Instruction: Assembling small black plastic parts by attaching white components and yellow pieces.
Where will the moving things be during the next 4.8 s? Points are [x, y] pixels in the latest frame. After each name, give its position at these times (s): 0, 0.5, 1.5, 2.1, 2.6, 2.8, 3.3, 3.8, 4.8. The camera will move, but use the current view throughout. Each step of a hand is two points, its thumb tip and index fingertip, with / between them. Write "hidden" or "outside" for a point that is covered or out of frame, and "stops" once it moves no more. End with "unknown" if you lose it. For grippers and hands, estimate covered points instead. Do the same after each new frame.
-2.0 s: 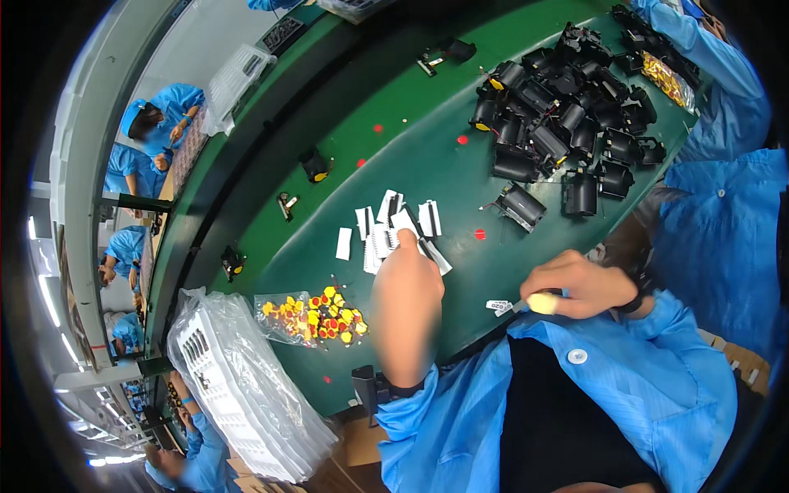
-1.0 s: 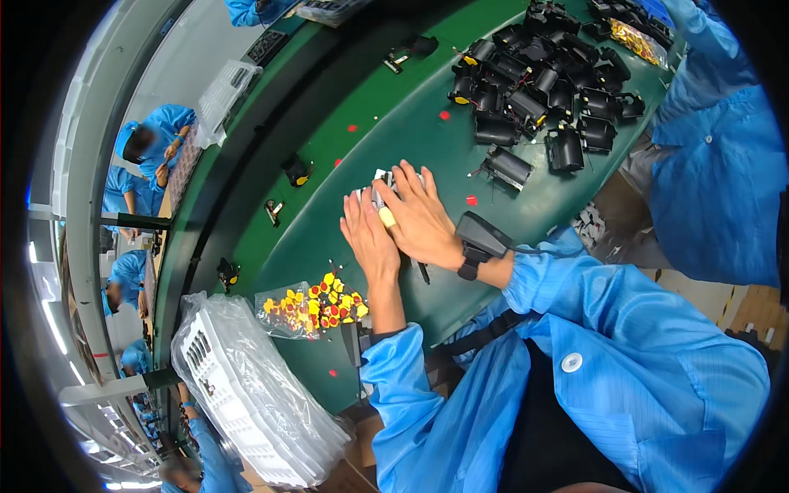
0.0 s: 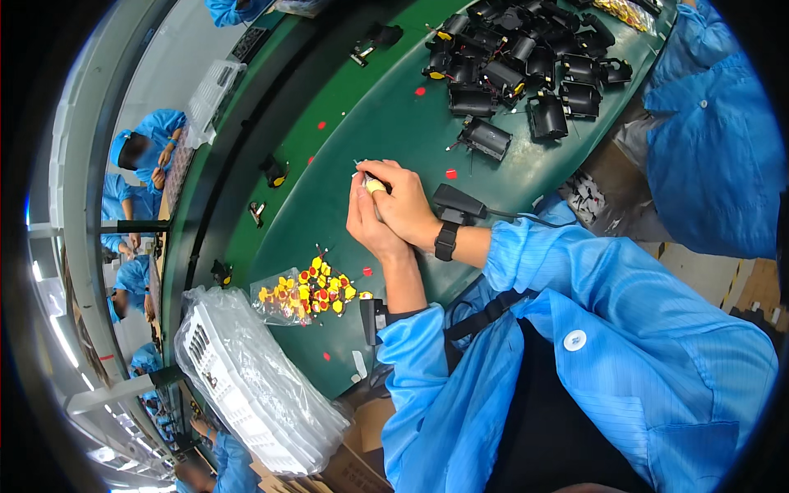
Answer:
bunch of white backing paper strips: [366, 180] [392, 207] [560, 168] hidden hidden hidden hidden hidden hidden
black plastic housing: [486, 138] [486, 138] [486, 138] [486, 138] [486, 138] [486, 138] [486, 138] [486, 138] [455, 176]
left hand: [360, 186]/[365, 170] [382, 202]/[369, 178] [534, 151]/[534, 148] [584, 272]/[582, 272] [380, 281]/[376, 290] [361, 282]/[356, 290] [365, 294]/[363, 301] [366, 290]/[361, 291] [414, 256]/[411, 245]
right hand: [374, 187]/[363, 166] [382, 191]/[368, 163] [588, 169]/[584, 168] [584, 248]/[575, 238] [466, 245]/[449, 234] [428, 239]/[411, 230] [456, 260]/[446, 251] [454, 267]/[447, 261] [478, 195]/[479, 180]

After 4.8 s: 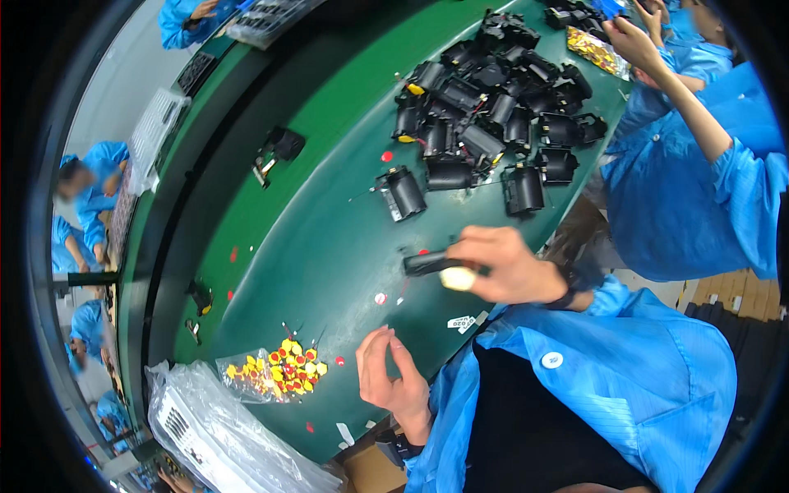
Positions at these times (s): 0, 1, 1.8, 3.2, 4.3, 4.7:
black plastic housing: [432, 263] hidden [326, 91] stops
small black bar with white ribbon tab: [196, 459] [196, 459] hidden [419, 319] [312, 122] [287, 149]
left hand: [393, 343]/[390, 334] [209, 473]/[212, 472] [195, 456]/[192, 466] [430, 322]/[410, 306] [378, 323]/[368, 315] [399, 324]/[390, 320]
right hand: [455, 280]/[455, 264] [395, 23]/[402, 18] [481, 178]/[480, 167] [446, 333]/[414, 324] [310, 111]/[292, 114] [388, 267]/[373, 249]

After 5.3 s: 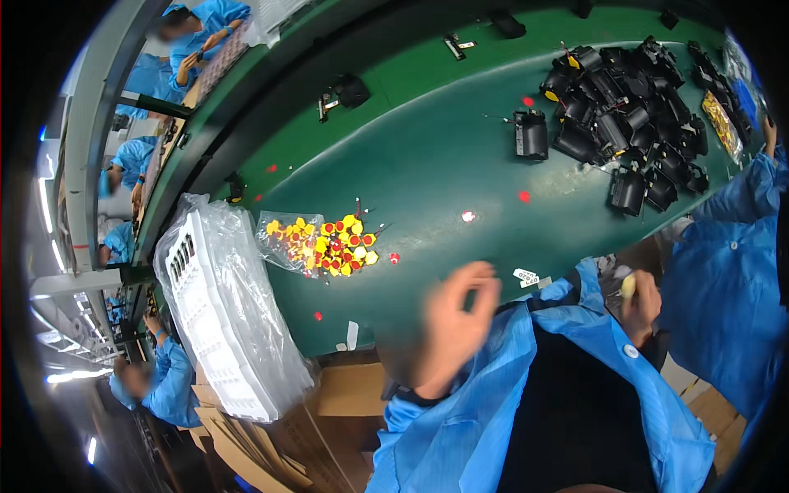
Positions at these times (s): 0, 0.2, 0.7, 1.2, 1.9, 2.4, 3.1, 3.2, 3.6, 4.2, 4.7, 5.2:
black plastic housing: [582, 7] [582, 7] [582, 7] [582, 7] [582, 7] [582, 7] [594, 131] [574, 156] [552, 168] [593, 191] [584, 153] hidden
yellow hexagonal piece: hidden hidden [409, 231] [551, 223] [661, 175] [724, 222] [684, 159] [660, 163] [611, 187] [639, 227] hidden hidden
left hand: [490, 282]/[487, 268] [368, 260]/[360, 256] [404, 243]/[399, 242] [510, 251]/[522, 239] [501, 229]/[509, 215] [570, 52]/[530, 56] [592, 168]/[588, 148] [573, 194]/[570, 176] [555, 214]/[542, 197] [567, 254]/[576, 225] [567, 182]/[574, 170] [537, 31]/[527, 26]
right hand: [628, 287]/[635, 272] [618, 275]/[622, 256] [525, 292]/[519, 262] [535, 237]/[522, 251] [626, 204]/[614, 219] [668, 255]/[657, 252] [640, 178]/[629, 174] [613, 186]/[606, 188] [580, 201]/[581, 199] [578, 245]/[574, 160] [601, 232]/[622, 146] [560, 235]/[557, 219]

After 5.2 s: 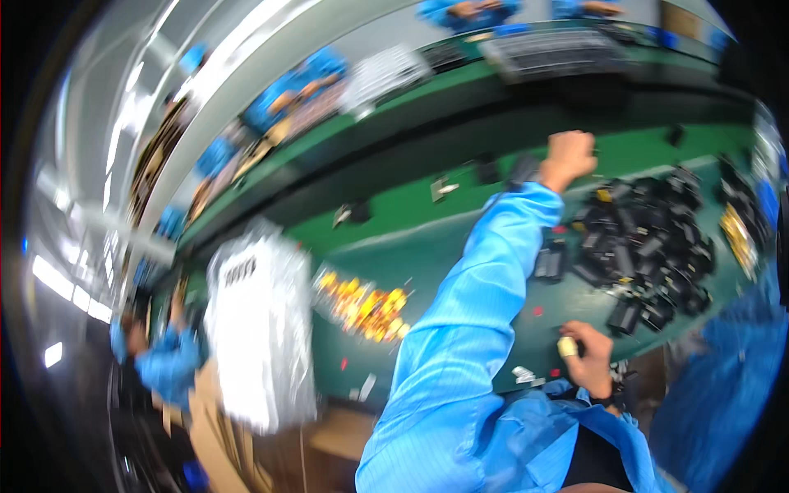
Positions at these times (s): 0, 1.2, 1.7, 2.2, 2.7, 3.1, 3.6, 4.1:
black plastic housing: [624, 314] [624, 314] [624, 314] [624, 314] [624, 314] [624, 314] [624, 314] [537, 363]
small black bar with white ribbon tab: hidden hidden [514, 320] [541, 281] [514, 164] [499, 162] stops
thin backing strip: hidden hidden hidden hidden [463, 343] [644, 399] hidden hidden
left hand: [586, 158]/[579, 151] [250, 246]/[244, 252] [523, 313]/[525, 307] [486, 311]/[482, 318] [474, 349]/[468, 353] [612, 409]/[639, 398] [571, 409]/[577, 402] [516, 374]/[516, 375]
right hand: [566, 341]/[567, 328] [572, 337]/[570, 330] [534, 344]/[527, 302] [551, 316]/[550, 279] [529, 174]/[512, 141] [677, 482]/[692, 445] [627, 354]/[636, 341] [545, 383]/[547, 378]

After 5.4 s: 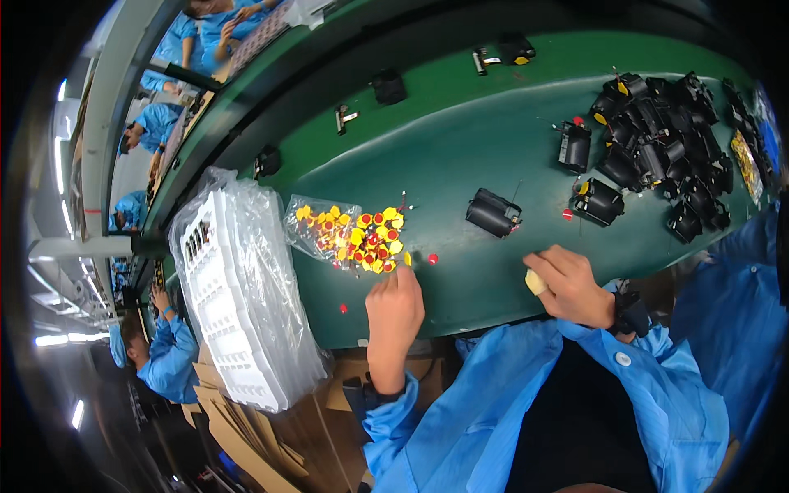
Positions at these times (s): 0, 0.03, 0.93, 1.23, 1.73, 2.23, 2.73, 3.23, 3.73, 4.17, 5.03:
black plastic housing: [493, 212] [493, 212] [493, 212] [493, 212] [493, 212] [525, 220] [559, 238] [566, 238] [577, 236] [585, 240] [586, 246]
yellow hexagonal piece: [407, 259] [420, 257] [564, 261] [570, 273] [635, 264] [615, 254] [589, 260] [596, 262] [599, 265] [617, 262] [613, 269]
left hand: [415, 276]/[409, 277] [420, 277]/[415, 277] [531, 271]/[537, 274] [540, 289]/[547, 283] [548, 259]/[536, 261] [529, 244]/[522, 242] [551, 277]/[556, 256] [557, 280]/[559, 255] [561, 278]/[564, 259] [568, 278]/[573, 256] [569, 287]/[570, 262]
right hand: [539, 281]/[526, 260] [540, 284]/[530, 264] [555, 274]/[547, 277] [563, 277]/[556, 289] [623, 271]/[613, 271] [597, 266]/[591, 266] [580, 272]/[583, 265] [588, 275]/[590, 267] [578, 285]/[589, 278] [597, 274]/[602, 264] [595, 280]/[598, 273]

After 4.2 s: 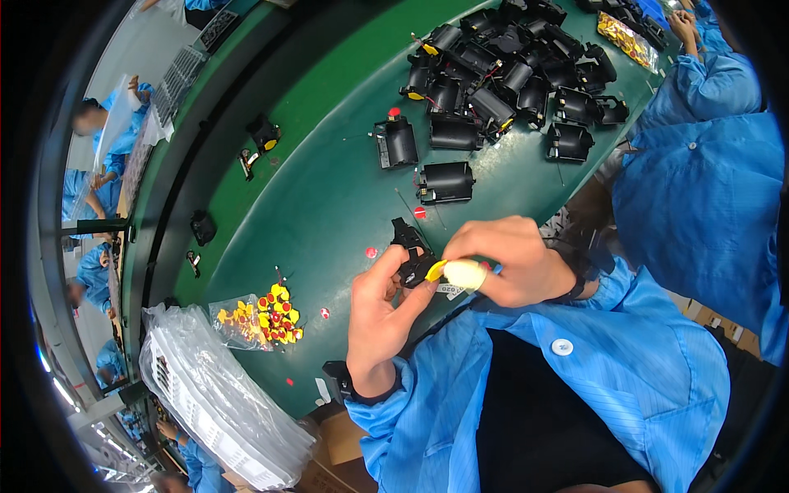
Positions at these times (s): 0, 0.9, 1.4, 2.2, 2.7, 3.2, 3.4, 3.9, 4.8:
black plastic housing: [413, 250] [416, 256] [411, 255] [432, 264] [404, 165] [335, 41] [304, 52] stops
yellow hexagonal piece: [435, 270] [437, 278] [438, 273] [445, 295] [413, 197] [331, 86] [311, 61] stops
left hand: [433, 284]/[425, 262] [439, 292]/[426, 269] [437, 287]/[429, 271] [445, 303]/[434, 282] [417, 228]/[405, 212] [344, 56]/[337, 49] [151, 220]/[148, 212] [159, 355]/[155, 356] [390, 277]/[381, 296]
right hand: [450, 273]/[451, 260] [451, 281]/[456, 268] [451, 283]/[454, 266] [456, 302]/[436, 236] [482, 239]/[471, 157] [481, 229]/[470, 216] [485, 221]/[472, 211] [490, 221]/[482, 216] [423, 297]/[379, 288]

